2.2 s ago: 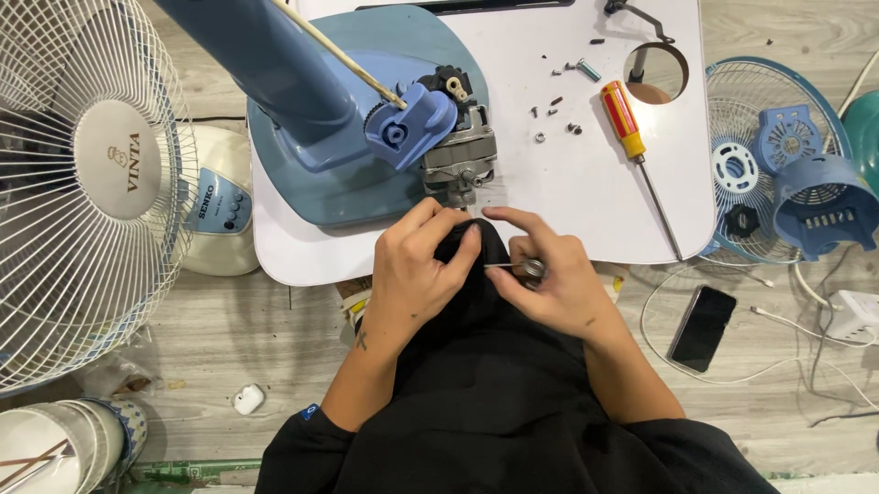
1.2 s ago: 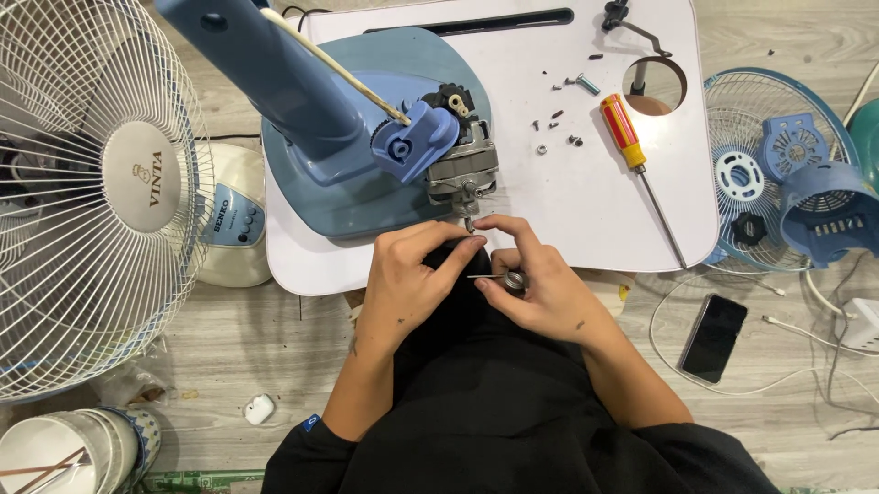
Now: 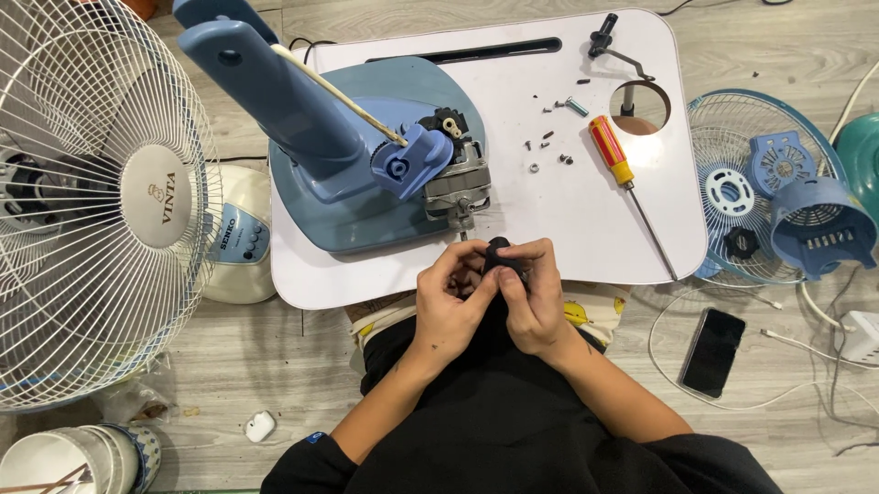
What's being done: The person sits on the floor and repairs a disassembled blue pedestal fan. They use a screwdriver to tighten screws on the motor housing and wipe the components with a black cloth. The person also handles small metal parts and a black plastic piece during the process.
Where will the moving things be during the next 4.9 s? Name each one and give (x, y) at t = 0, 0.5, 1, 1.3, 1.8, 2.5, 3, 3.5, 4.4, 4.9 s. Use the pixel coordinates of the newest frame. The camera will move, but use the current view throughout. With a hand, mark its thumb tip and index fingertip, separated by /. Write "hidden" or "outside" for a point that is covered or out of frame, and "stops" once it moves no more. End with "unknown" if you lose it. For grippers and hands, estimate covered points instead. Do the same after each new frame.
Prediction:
black cloth: (497, 268) (478, 271) (471, 265) (463, 277) (482, 266) (497, 274) (508, 263) (502, 272) (488, 261) (501, 253)
left hand: (503, 271)/(493, 250) (473, 265)/(480, 251) (465, 266)/(482, 273) (471, 261)/(478, 273) (486, 280)/(492, 268) (497, 276)/(493, 247) (510, 289)/(502, 234) (495, 283)/(487, 243) (492, 276)/(479, 235) (470, 262)/(457, 229)
right hand: (506, 273)/(503, 259) (489, 276)/(496, 236) (479, 285)/(482, 278) (471, 293)/(468, 238) (476, 283)/(491, 226) (511, 289)/(499, 243) (515, 281)/(513, 211) (512, 273)/(490, 228) (495, 238)/(488, 208) (490, 230)/(487, 214)

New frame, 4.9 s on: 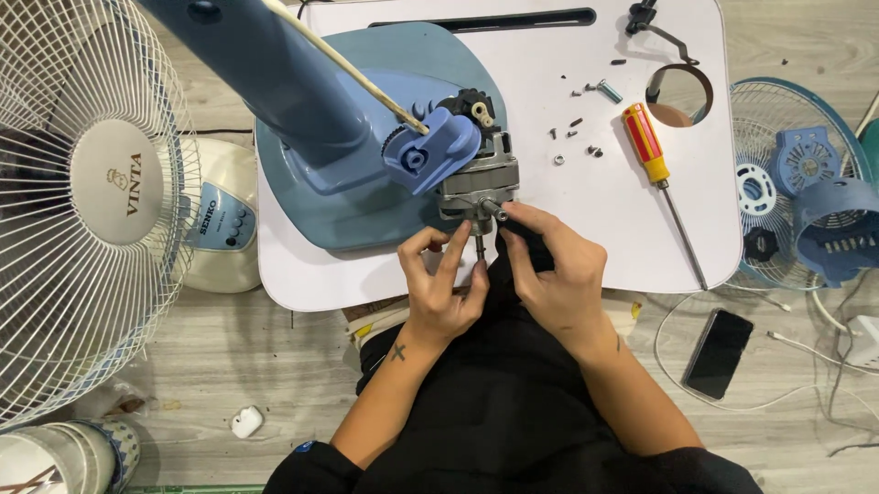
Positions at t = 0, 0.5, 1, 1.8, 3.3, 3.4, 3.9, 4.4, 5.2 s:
black cloth: (519, 254) (526, 254) (526, 256) (524, 256) (522, 255) (522, 255) (524, 249) (522, 243) (523, 297)
left hand: (481, 258)/(470, 222) (492, 249)/(456, 203) (488, 247)/(462, 208) (491, 214)/(482, 186) (487, 212)/(478, 181) (489, 212)/(479, 181) (492, 208)/(485, 178) (492, 202)/(488, 176) (488, 233)/(479, 211)
right hand: (507, 226)/(506, 209) (510, 227)/(504, 208) (514, 219)/(500, 207) (514, 220)/(500, 207) (513, 222)/(498, 212) (512, 220)/(499, 214) (511, 222)/(501, 212) (509, 219)/(503, 207) (532, 261)/(537, 246)

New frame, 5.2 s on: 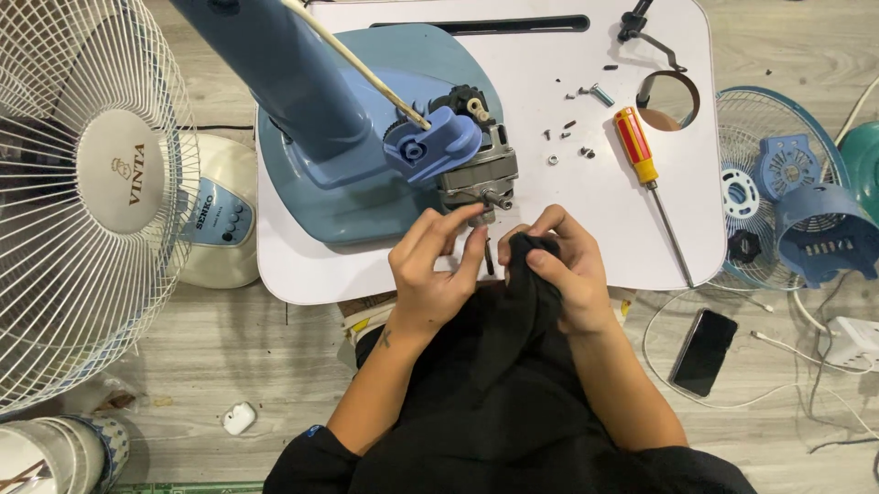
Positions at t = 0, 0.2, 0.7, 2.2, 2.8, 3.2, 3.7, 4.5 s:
black cloth: (522, 291) (522, 296) (510, 293) (585, 261) (514, 242) (510, 244) (504, 242) (515, 252)
left hand: (489, 226)/(482, 205) (513, 261)/(503, 226) (501, 249)/(502, 243) (528, 249)/(541, 245) (472, 218)/(451, 186) (480, 217)/(441, 178) (481, 215)/(448, 177) (467, 208)/(371, 125)
right hand: (531, 255)/(536, 241) (528, 260)/(531, 245) (513, 268)/(523, 257) (586, 230)/(589, 208) (503, 216)/(508, 201) (503, 212)/(504, 203) (490, 220)/(488, 210) (506, 219)/(504, 210)

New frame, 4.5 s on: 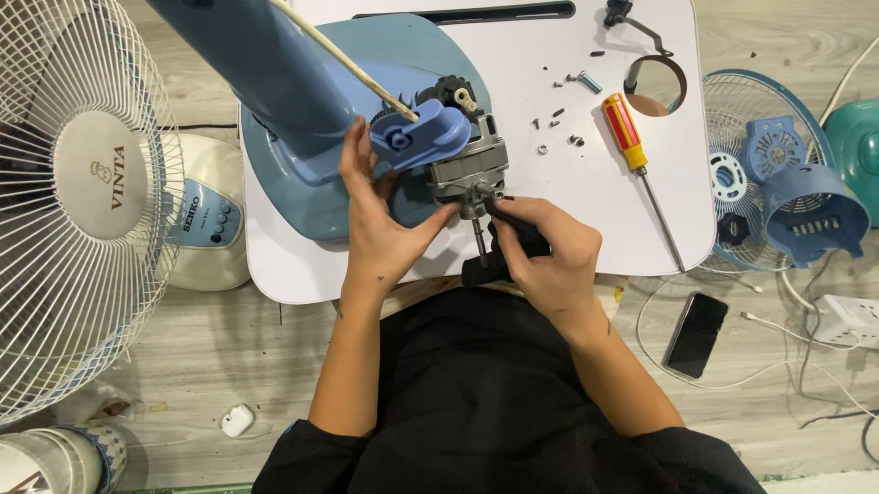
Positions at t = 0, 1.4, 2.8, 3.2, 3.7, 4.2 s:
black cloth: (508, 247) (530, 240) (517, 236) stops
left hand: (459, 204)/(357, 122) (471, 206)/(381, 115) (480, 206)/(392, 117) (479, 207)/(399, 117) (478, 205)/(409, 121) (478, 207)/(412, 121)
right hand: (498, 214)/(496, 205) (527, 215)/(532, 193) (510, 199)/(509, 176) stops

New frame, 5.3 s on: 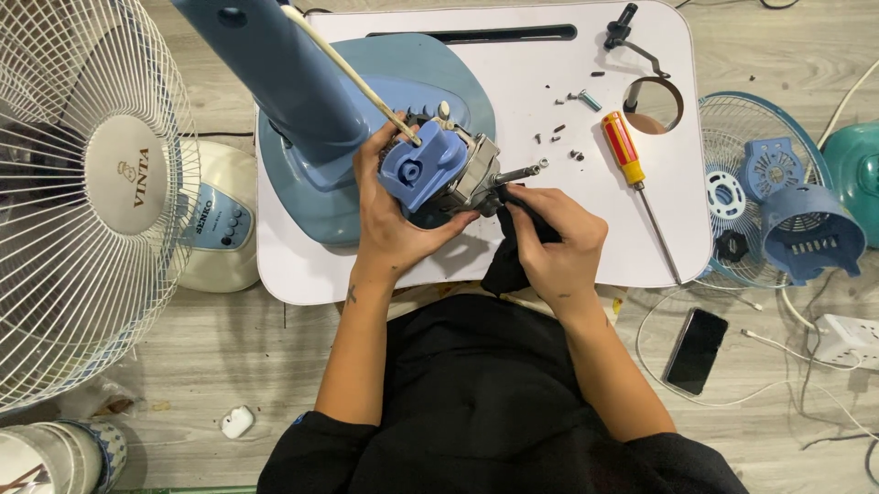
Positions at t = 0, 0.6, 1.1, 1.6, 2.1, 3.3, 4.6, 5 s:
black cloth: (516, 244) (517, 246) (516, 246) (517, 249) (506, 252) (516, 254) (543, 245) (599, 240)
left hand: (483, 208)/(418, 134) (482, 208)/(421, 136) (482, 208)/(422, 136) (483, 207)/(420, 133) (480, 207)/(419, 138) (476, 210)/(383, 129) (515, 275)/(524, 266) (556, 248)/(557, 244)
right hand: (511, 200)/(506, 194) (513, 200)/(506, 193) (513, 201)/(505, 193) (510, 201)/(501, 191) (499, 206)/(506, 192) (523, 229)/(544, 240) (547, 259)/(543, 284) (635, 202)/(637, 236)

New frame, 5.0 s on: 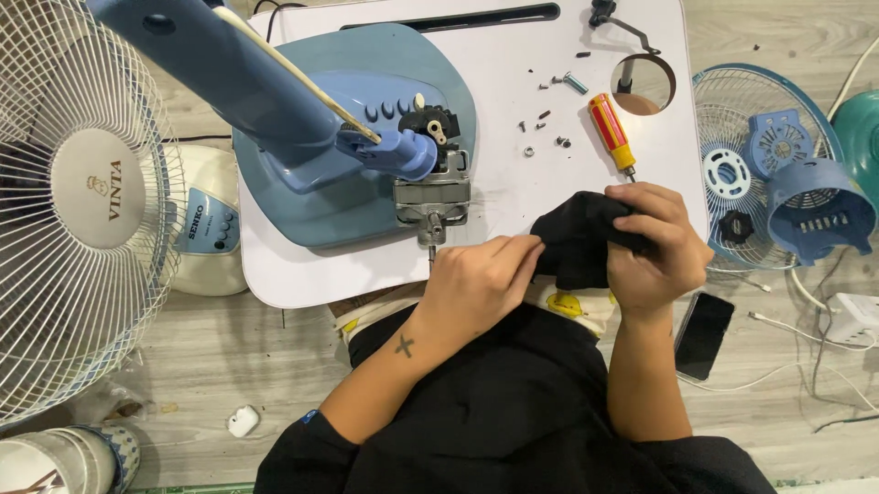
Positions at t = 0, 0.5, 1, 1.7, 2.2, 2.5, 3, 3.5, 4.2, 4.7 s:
black cloth: (580, 236) (573, 244) (476, 247) stops
left hand: (535, 246)/(536, 242) (466, 267)/(496, 261) (431, 237)/(423, 207) (436, 219)/(428, 203) (435, 219)/(431, 204) (436, 219)/(430, 204) (442, 224)/(431, 203) stops
right hand: (617, 195)/(619, 230) (586, 205)/(596, 212) (475, 216)/(464, 212) (472, 215)/(454, 214) (472, 212)/(449, 209) (475, 218)/(452, 218) (472, 216)/(448, 217) (474, 214)/(449, 218) (476, 216)/(453, 221) (463, 221)/(445, 224)

